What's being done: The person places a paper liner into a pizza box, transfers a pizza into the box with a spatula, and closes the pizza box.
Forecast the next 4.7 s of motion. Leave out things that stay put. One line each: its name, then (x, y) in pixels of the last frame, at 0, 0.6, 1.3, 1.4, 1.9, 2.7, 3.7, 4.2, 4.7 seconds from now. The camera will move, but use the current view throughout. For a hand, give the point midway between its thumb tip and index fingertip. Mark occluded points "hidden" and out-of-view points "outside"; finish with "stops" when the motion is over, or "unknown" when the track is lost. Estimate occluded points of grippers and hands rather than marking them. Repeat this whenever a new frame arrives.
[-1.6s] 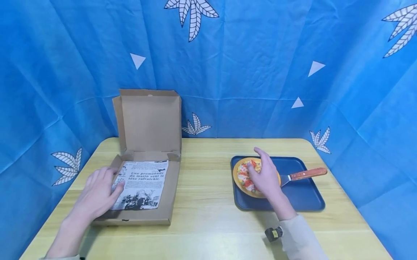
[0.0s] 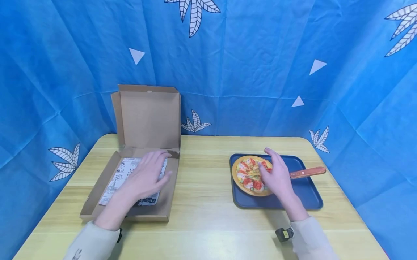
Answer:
left hand: (167, 164) (185, 163) (207, 166) (209, 166) (222, 170) (228, 174) (231, 182) stops
right hand: (260, 157) (265, 161) (277, 164) (278, 165) (285, 167) (291, 172) (294, 178) (296, 181) (298, 184)

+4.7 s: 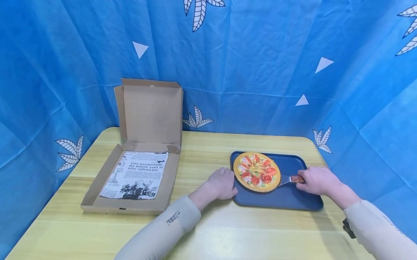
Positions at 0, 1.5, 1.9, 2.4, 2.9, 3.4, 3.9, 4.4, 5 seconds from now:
round tomato pizza: (257, 172) (257, 172) (262, 168) (260, 166) (256, 164) (249, 162) (243, 161) (236, 160) (224, 160)
metal spatula with wooden handle: (285, 180) (290, 180) (291, 179) (291, 176) (287, 172) (280, 170) (274, 168) (268, 167) (257, 165)
left hand: (232, 182) (231, 183) (231, 184) (231, 183) (227, 183) (223, 182) (211, 175) (194, 168) (174, 162)
right hand: (299, 185) (305, 188) (307, 187) (307, 183) (303, 178) (297, 175) (290, 174) (283, 172) (274, 171)

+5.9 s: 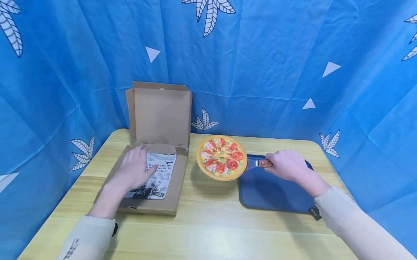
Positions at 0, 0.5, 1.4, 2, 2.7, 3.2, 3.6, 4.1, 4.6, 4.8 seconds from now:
round tomato pizza: (222, 157) (214, 156) (198, 155) (189, 156) (175, 157) (166, 158) (160, 160) (154, 161) (149, 161) (148, 162)
metal spatula with wooden handle: (252, 163) (245, 162) (230, 160) (221, 160) (208, 159) (200, 159) (194, 160) (187, 159) (180, 158) (179, 158)
left hand: (148, 156) (125, 159) (113, 171) stops
right hand: (267, 168) (260, 166) (245, 162) (236, 161) (223, 160) (214, 160) (207, 160) (200, 160) (193, 158) (191, 158)

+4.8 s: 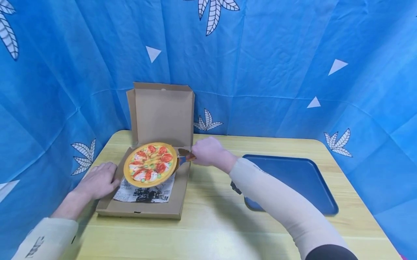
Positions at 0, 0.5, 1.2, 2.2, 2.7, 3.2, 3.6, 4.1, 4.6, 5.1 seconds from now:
metal spatula with wooden handle: (182, 160) (180, 162) (176, 162) (174, 162) (174, 160) (176, 159) (182, 163) (187, 163) (189, 164) (192, 163)
right hand: (195, 160) (192, 161) (188, 162) (184, 161) (183, 160) (190, 158) (194, 158) (200, 159) (202, 158) (205, 158)

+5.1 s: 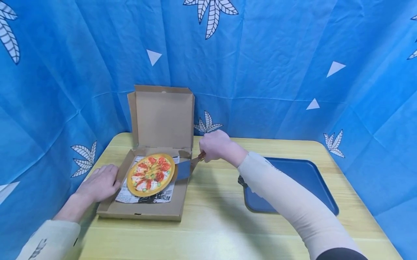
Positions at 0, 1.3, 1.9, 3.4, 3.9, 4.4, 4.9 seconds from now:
metal spatula with wooden handle: (193, 165) (204, 162) (211, 161) (220, 158) (224, 163) (235, 170) (250, 173)
right hand: (206, 159) (217, 156) (224, 156) (233, 158) (237, 164) (249, 172) (265, 175)

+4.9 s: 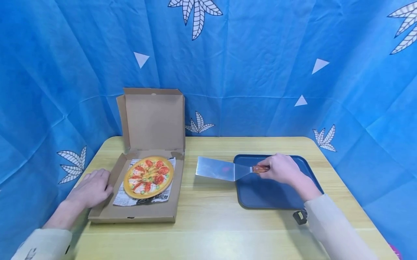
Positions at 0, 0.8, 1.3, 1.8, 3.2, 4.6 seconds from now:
metal spatula with wooden handle: (241, 171) (263, 172) (275, 173) (284, 173) (292, 175) (292, 175)
right hand: (256, 172) (280, 174) (292, 176) (301, 176) (310, 178) (292, 164)

